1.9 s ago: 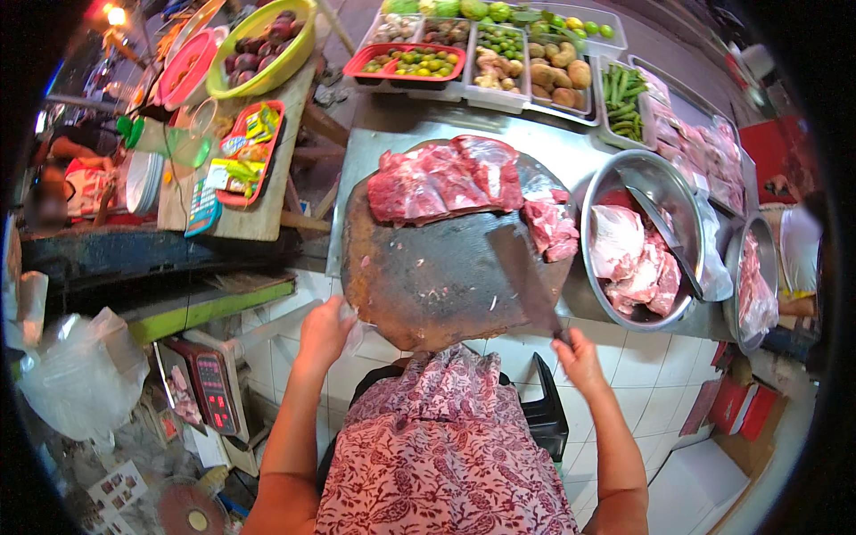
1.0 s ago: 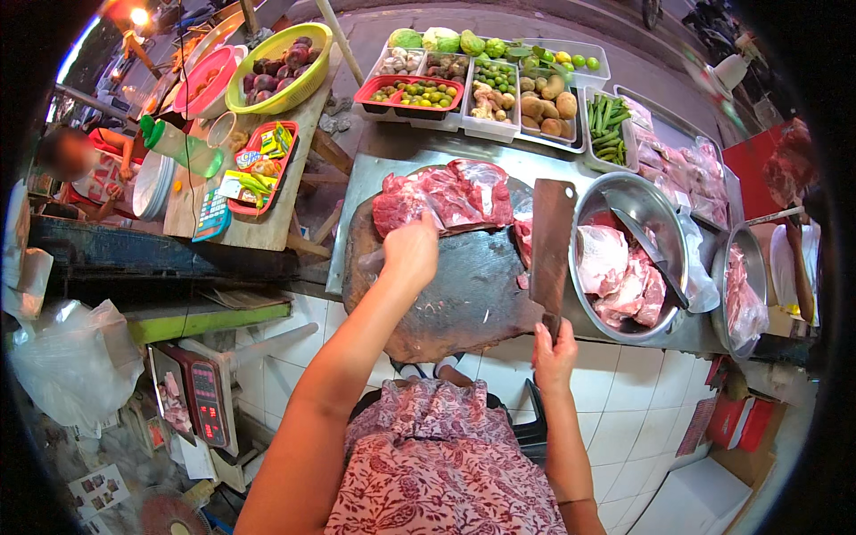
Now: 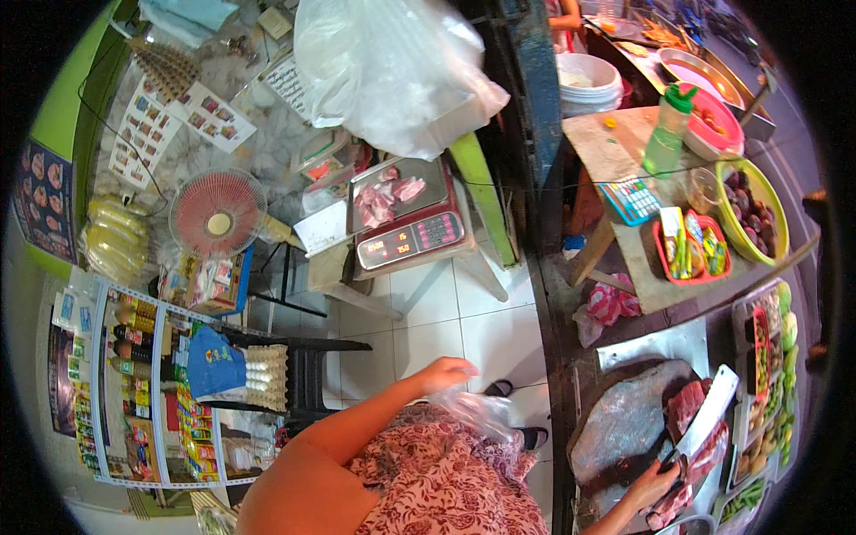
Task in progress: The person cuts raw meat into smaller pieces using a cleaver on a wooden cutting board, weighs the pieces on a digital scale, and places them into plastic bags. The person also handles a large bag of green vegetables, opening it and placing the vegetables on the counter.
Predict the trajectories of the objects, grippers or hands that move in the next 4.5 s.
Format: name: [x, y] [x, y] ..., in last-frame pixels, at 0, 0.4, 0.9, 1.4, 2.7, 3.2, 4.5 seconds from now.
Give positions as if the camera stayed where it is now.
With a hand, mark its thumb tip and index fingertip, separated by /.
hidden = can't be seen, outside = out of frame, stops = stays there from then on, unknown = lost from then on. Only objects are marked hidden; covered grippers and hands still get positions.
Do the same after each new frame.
cleaver: [702, 421] [709, 411] [709, 411] [709, 411] [709, 411] [707, 421] [636, 462]
small clear plastic bag: [475, 409] [372, 297] [369, 261] [375, 261] [567, 447] [575, 445] [543, 398]
bunch of raw pork pieces: [384, 197] [384, 197] [382, 196] [375, 194] [637, 424] [647, 454] [647, 454]
left hand: [469, 376]/[477, 375] [362, 257]/[353, 245] [398, 222]/[359, 194] [394, 216]/[369, 194] [610, 427]/[651, 394] [596, 414]/[605, 402] [555, 394]/[578, 382]
right hand: [662, 461]/[680, 461] [610, 348]/[626, 337] [414, 200]/[409, 187] [373, 196]/[387, 182] [653, 427]/[663, 431] [640, 468]/[647, 465] [570, 493]/[577, 495]

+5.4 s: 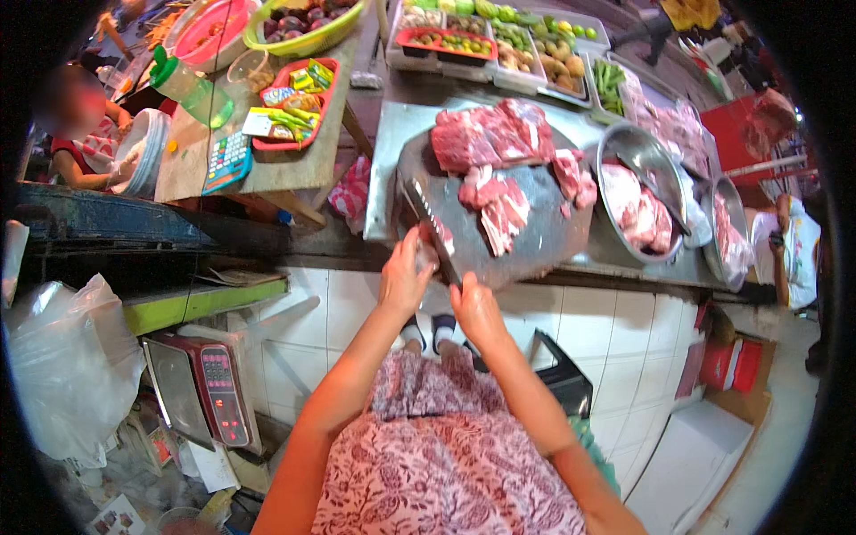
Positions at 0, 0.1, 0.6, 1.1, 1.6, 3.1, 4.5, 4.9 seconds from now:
cleaver: [431, 230] [432, 233] [422, 196] [535, 190] [530, 151] [529, 158] [529, 158] [524, 148]
small clear plastic bag: [420, 310] [425, 305] [434, 289] [412, 292] [413, 316] [436, 321] [377, 265] [434, 227]
fatty pork chunk: [436, 242] [435, 241] [430, 243] [442, 217] [442, 217] [442, 217] [403, 237] [418, 228]
left hand: [429, 264]/[417, 229] [429, 260]/[422, 231] [429, 259]/[424, 242] [398, 262]/[382, 230] [377, 323]/[378, 309] [370, 283]/[374, 270] [374, 282]/[377, 230] [404, 234]/[415, 195]
right hand: [452, 291]/[465, 291] [458, 294]/[470, 294] [440, 247]/[452, 247] [523, 234]/[531, 240] [527, 209]/[543, 197] [390, 304]/[393, 284] [392, 245]/[386, 230] [522, 211]/[531, 192]

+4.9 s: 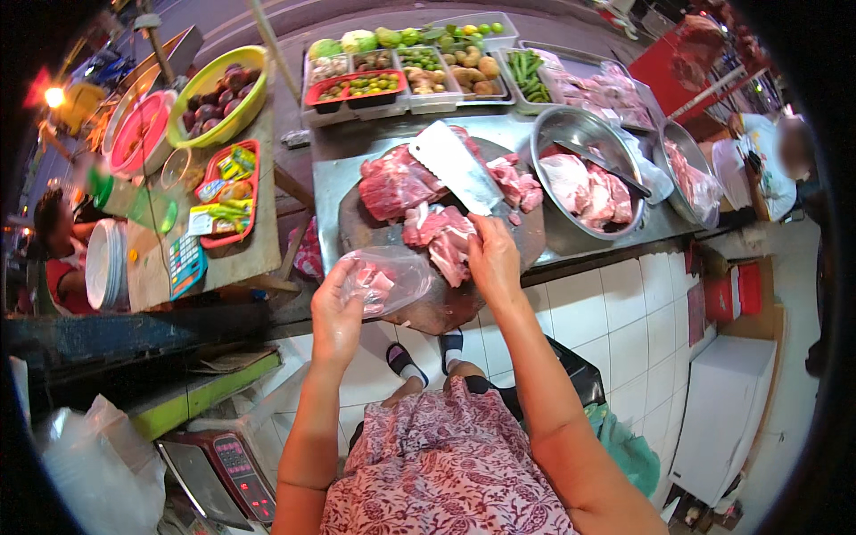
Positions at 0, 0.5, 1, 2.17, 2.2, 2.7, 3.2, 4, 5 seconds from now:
cleaver: [457, 170] [530, 158] [512, 218] [506, 240] [505, 242] [396, 303] [405, 270] [407, 255] [397, 259]
small clear plastic bag: [385, 281] [498, 175] [481, 181] stops
fatty pork chunk: [372, 285] [518, 178] hidden hidden hidden hidden hidden hidden hidden
small pork strip: hidden hidden hidden [422, 222] [422, 222] [297, 269] [368, 276] [386, 258] [380, 258]
left hand: [360, 295]/[359, 255] [493, 161]/[483, 131] [427, 253]/[408, 225] [428, 234]/[409, 227] [427, 235]/[408, 228] [304, 280]/[290, 257] [362, 284]/[352, 265] [386, 266]/[377, 250] [382, 266]/[370, 248]
right hand: [470, 235]/[473, 213] [541, 232]/[543, 215] [536, 288]/[534, 282] [511, 299]/[514, 306] [512, 300]/[515, 307] [438, 345]/[448, 340] [440, 320]/[446, 316] [442, 302]/[446, 299] [436, 304]/[440, 300]

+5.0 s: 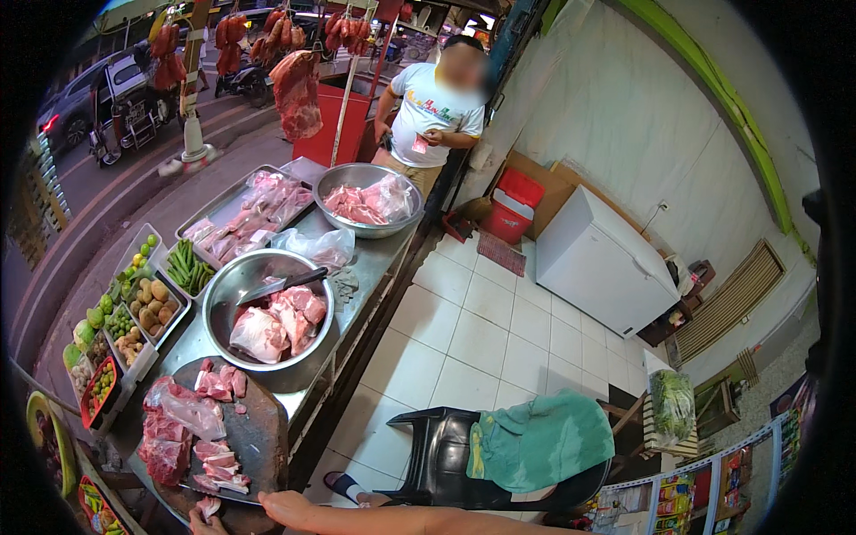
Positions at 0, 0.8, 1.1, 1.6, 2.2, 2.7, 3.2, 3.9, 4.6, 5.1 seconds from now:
cleaver: [221, 495] [230, 500] [232, 488] [220, 502] [199, 496] [198, 491] [155, 457] [217, 426] [231, 485] [151, 408]
bunch of raw pork pieces: [219, 467] [219, 467] [219, 467] [219, 467] [219, 467] [219, 467] [219, 467] [209, 466] [178, 513] [178, 513]
small pork strip: [207, 507] [208, 506] [214, 500] [218, 505] [217, 503] [224, 504] [222, 497] [222, 505] hidden hidden
left hand: [211, 512]/[196, 506] [213, 510]/[205, 504] [220, 512]/[193, 504] [219, 511]/[203, 503] [215, 509]/[206, 504] [220, 506]/[213, 506] [223, 511]/[217, 512] [233, 470]/[217, 465] [221, 518]/[203, 509] [223, 522]/[215, 523]
right hand: [267, 505]/[268, 500] [274, 509]/[275, 504] [272, 498]/[282, 491] [269, 511]/[272, 502] [239, 503]/[242, 496] [241, 502]/[242, 494] [209, 485]/[209, 476] [261, 460]/[267, 456] [272, 498]/[279, 491] [206, 513]/[219, 514]

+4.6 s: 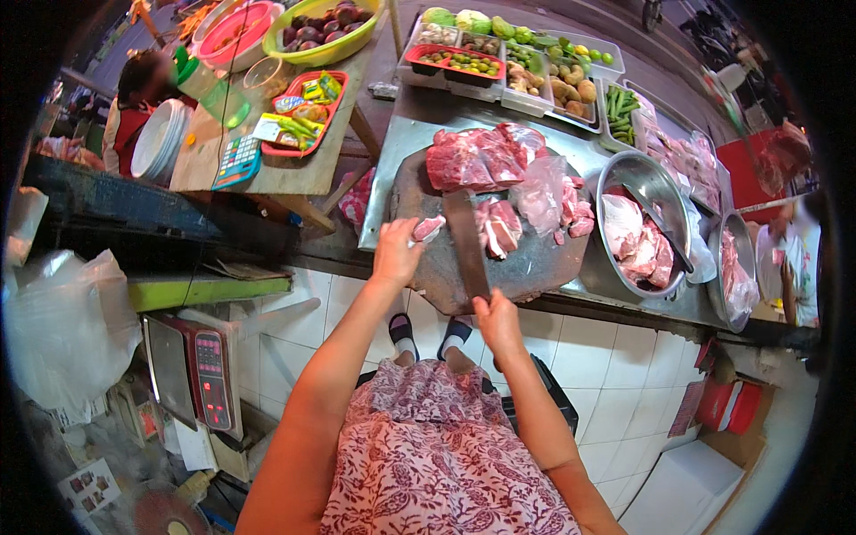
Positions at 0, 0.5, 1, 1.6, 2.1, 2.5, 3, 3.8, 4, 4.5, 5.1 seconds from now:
cleaver: [467, 247] [576, 161] [447, 223] [489, 217] [568, 271] [487, 260] [448, 255] [529, 217] [570, 231] [498, 236] [445, 214]
left hand: [418, 245]/[417, 222] [414, 249]/[410, 241] [420, 245]/[410, 233] [432, 250]/[435, 239] [508, 227]/[504, 215] [401, 220]/[413, 223] [405, 254]/[390, 234] [443, 246]/[444, 236] [502, 261]/[500, 248] [393, 254]/[389, 229] [409, 264]/[402, 245]
right hand: [476, 297]/[486, 301] [483, 259]/[478, 269] [474, 276]/[481, 283] [501, 291]/[505, 295] [542, 335]/[542, 343] [499, 323]/[506, 328] [474, 307]/[483, 313] [519, 290]/[519, 296] [546, 298]/[543, 305] [494, 307]/[500, 313] [481, 284]/[485, 290]

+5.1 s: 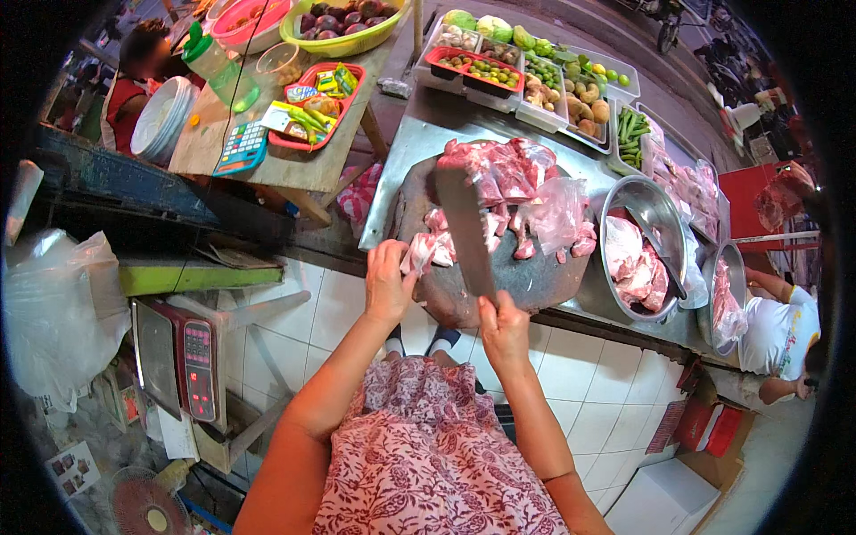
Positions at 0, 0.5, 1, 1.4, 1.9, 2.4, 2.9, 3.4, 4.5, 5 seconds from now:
cleaver: [467, 234] [426, 253] [647, 266] [643, 262] [656, 249] stops
small clear plastic bag: [556, 213] [556, 213] [556, 213] [567, 213] [558, 223] [558, 223] [558, 223] [558, 223] [529, 210] [536, 213]
bunch of raw pork pieces: [439, 241] [439, 241] [439, 241] [439, 241] [439, 241] [464, 234] [482, 246] [492, 251] [548, 327] [533, 257]
left hand: [410, 269]/[405, 251] [414, 271]/[414, 264] [497, 279]/[501, 265] [561, 274]/[574, 245] [423, 283]/[406, 225] [460, 261]/[453, 210] [476, 275]/[481, 227] [510, 274]/[508, 251] [501, 209]/[501, 207] [487, 246]/[507, 200]
right hand: [483, 298]/[486, 304] [453, 291]/[464, 300] [601, 310]/[607, 311] [629, 297]/[637, 301] [507, 259]/[522, 238] [461, 225]/[480, 210] [486, 242]/[485, 230] [510, 249]/[493, 239] [574, 313]/[555, 300] [555, 238]/[535, 226]

